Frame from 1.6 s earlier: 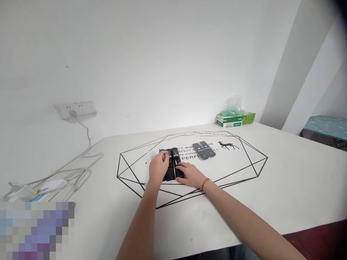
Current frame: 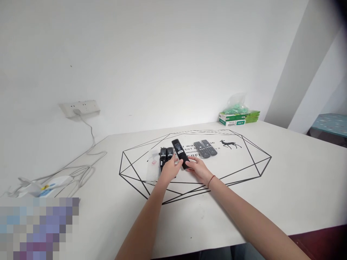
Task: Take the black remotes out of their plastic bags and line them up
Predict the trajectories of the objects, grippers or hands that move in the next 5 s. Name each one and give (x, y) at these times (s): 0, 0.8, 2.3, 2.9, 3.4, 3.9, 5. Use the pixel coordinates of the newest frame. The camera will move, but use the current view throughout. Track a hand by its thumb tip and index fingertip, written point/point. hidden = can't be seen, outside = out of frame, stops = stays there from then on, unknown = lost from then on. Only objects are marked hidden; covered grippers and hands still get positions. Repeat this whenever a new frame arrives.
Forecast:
black remote control: (181, 154) (184, 151) (172, 171) (171, 157) (176, 146) (180, 144) (183, 141)
clear plastic bag: (153, 166) (153, 166) (142, 153) (161, 144) (175, 146) (179, 145) (183, 146)
left hand: (182, 161)/(178, 154) (187, 160)/(184, 155) (139, 153)/(143, 152) (166, 150)/(172, 150) (183, 155)/(184, 154) (187, 157)/(184, 158) (189, 161)/(187, 151)
right hand: (185, 162)/(187, 158) (183, 166)/(183, 157) (177, 176)/(179, 181) (181, 174)/(177, 167) (186, 163)/(182, 152) (191, 157)/(186, 149) (191, 159)/(186, 148)

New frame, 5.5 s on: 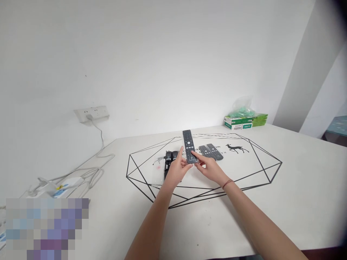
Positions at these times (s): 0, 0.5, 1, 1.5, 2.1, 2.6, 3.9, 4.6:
black remote control: (189, 147) (190, 150) (193, 150) (184, 148) (216, 143) (223, 150) stops
black remote control: (175, 156) (175, 156) (175, 156) (175, 156) (175, 156) (175, 156) (177, 162) (189, 161)
clear plastic bag: (189, 148) (190, 150) (193, 150) (184, 148) (216, 143) (223, 150) stops
black battery cover: hidden hidden hidden hidden hidden hidden (177, 179) (196, 167)
left hand: (193, 165)/(186, 148) (190, 163)/(192, 155) (191, 164)/(192, 156) (185, 156)/(182, 154) (186, 159)/(185, 152) (186, 162)/(189, 158) (171, 163)/(172, 167) (184, 170)/(180, 166)
right hand: (198, 164)/(192, 152) (196, 166)/(192, 152) (200, 162)/(194, 155) (194, 162)/(194, 151) (220, 151)/(220, 147) (231, 153)/(231, 151) (173, 188)/(175, 176) (192, 172)/(193, 167)

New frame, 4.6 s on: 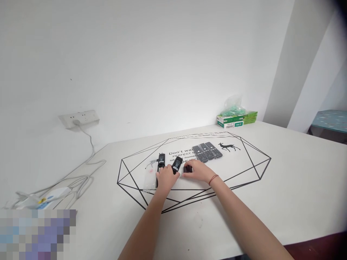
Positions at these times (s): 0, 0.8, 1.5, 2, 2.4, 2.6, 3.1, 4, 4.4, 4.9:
black remote control: (176, 165) (162, 160) (165, 160) (182, 159) (179, 162) (169, 170) (165, 174) (158, 169) (166, 155) (167, 154)
clear plastic bag: (150, 176) (150, 176) (150, 176) (150, 176) (148, 175) (139, 164) (138, 164) (144, 163) (162, 156) (164, 160)
black battery cover: (188, 169) (169, 170) (171, 170) hidden hidden hidden hidden hidden hidden hidden
left hand: (176, 173)/(172, 169) (160, 157)/(168, 153) (162, 159)/(169, 156) (153, 166)/(150, 165) (146, 169)/(142, 170) (138, 161)/(138, 161) (138, 161)/(138, 160) (154, 159)/(156, 156) (173, 158)/(177, 158) (177, 160)/(181, 156)
right hand: (183, 175)/(184, 169) (171, 180)/(167, 168) (175, 175)/(169, 167) (183, 172)/(182, 166) (181, 173)/(181, 169) (175, 175)/(176, 176) (173, 181)/(174, 182) (171, 181)/(170, 170) (179, 168)/(176, 158) (181, 165)/(176, 158)

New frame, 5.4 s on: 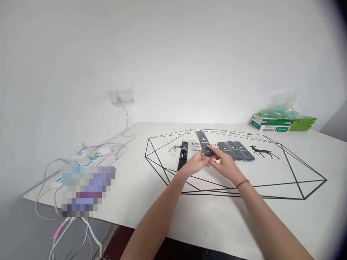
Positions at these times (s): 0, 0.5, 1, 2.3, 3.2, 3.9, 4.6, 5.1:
black remote control: (204, 143) (211, 148) (202, 142) (204, 141) (255, 150) stops
black remote control: (184, 152) (184, 152) (184, 152) (184, 152) (184, 152) (184, 152) (189, 156) (194, 152)
clear plastic bag: (204, 144) (211, 149) (203, 142) (205, 141) (255, 150) stops
black battery cover: (182, 165) (182, 165) (182, 165) (182, 165) (182, 165) (182, 165) (187, 178) (199, 175)
left hand: (213, 157)/(213, 153) (206, 156)/(206, 157) (204, 147)/(208, 152) (206, 150)/(207, 152) (210, 153)/(210, 154) (182, 149)/(185, 148) (193, 157)/(186, 160) (195, 160)/(192, 154)
right hand: (210, 160)/(207, 147) (216, 155)/(212, 147) (209, 158)/(204, 148) (211, 154)/(210, 146) (265, 155)/(262, 152) (218, 155)/(216, 152) (185, 186)/(182, 173) (199, 181)/(196, 175)

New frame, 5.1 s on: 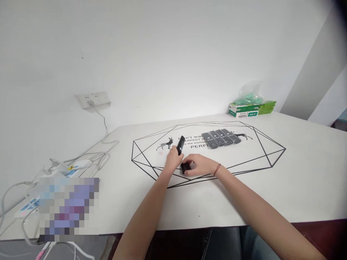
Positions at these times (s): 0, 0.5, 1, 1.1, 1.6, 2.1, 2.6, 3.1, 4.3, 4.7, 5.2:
black remote control: (180, 147) (179, 147) (178, 147) (179, 146) (189, 144) (180, 155) (178, 157) (179, 158) (170, 159) (174, 146) (172, 141)
clear plastic bag: (160, 154) (160, 154) (160, 154) (160, 154) (160, 154) (151, 149) (154, 146) (160, 143) (158, 142) (172, 142) (173, 142)
black battery cover: (186, 167) (182, 158) (181, 157) (182, 157) hidden hidden hidden hidden hidden hidden hidden
left hand: (181, 155)/(178, 149) (175, 144)/(184, 144) (174, 144)/(182, 144) (174, 145)/(182, 145) (175, 144)/(174, 140) (152, 144)/(153, 145) (152, 142)/(154, 143) (166, 141)/(169, 142) (158, 138)/(160, 139) (175, 143)/(179, 145) (175, 143)/(180, 143)
right hand: (187, 172)/(184, 168) (184, 164)/(180, 154) (183, 162)/(179, 153) (183, 162)/(179, 153) (191, 156)/(189, 153) (185, 160)/(187, 165) (184, 162)/(187, 166) (182, 161)/(183, 166) (179, 174)/(172, 165) (183, 162)/(180, 146) (189, 154)/(185, 152)

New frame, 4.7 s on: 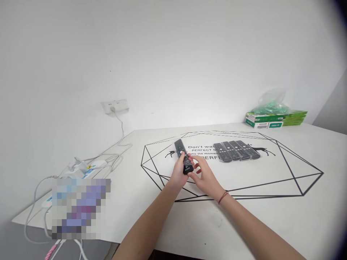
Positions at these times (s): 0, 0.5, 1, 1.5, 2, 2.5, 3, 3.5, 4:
black remote control: (183, 156) (181, 150) (177, 150) (172, 149) (187, 148) (190, 148) (193, 147) (198, 152) (201, 156)
clear plastic bag: (182, 152) (182, 153) (178, 152) (174, 151) (188, 151) (191, 151) (194, 149) (199, 152) (202, 156)
left hand: (185, 152)/(189, 155) (185, 152)/(190, 153) (181, 152)/(191, 152) (178, 150)/(183, 149) (196, 157)/(199, 155) (197, 164)/(198, 160) (197, 164)/(190, 146) (198, 166)/(199, 153) (197, 162)/(197, 155)
right hand: (192, 174)/(190, 157) (199, 166)/(195, 164) (190, 171)/(190, 172) (198, 163)/(199, 163) (196, 166)/(196, 164) (195, 168)/(199, 172) (199, 164)/(197, 159) (203, 165)/(196, 156) (205, 163)/(199, 157)

